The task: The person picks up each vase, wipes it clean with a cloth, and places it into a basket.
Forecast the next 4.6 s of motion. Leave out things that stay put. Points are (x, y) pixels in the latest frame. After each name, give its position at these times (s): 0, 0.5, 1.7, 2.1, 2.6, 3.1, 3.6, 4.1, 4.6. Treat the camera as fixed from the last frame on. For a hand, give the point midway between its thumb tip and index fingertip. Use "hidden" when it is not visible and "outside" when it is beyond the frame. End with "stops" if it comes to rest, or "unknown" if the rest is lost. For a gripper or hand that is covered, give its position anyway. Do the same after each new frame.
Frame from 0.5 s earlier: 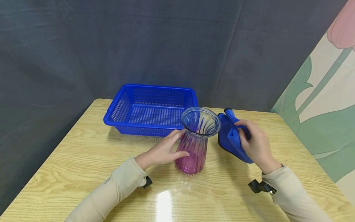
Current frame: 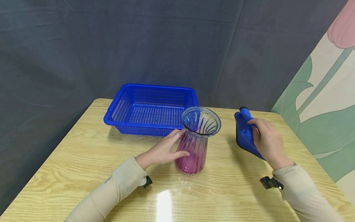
blue and pink glass vase: (195, 142) (195, 142) (195, 142) (195, 142) (195, 142) (195, 142) (194, 141) (189, 130) (184, 119)
blue cloth with black trim: (248, 134) (240, 143) (234, 151) stops
left hand: (193, 141) (193, 141) (192, 141) (192, 145) (194, 146) (194, 146) (192, 145) (187, 137) (180, 127)
right hand: (256, 126) (240, 139) (229, 146) (233, 148) stops

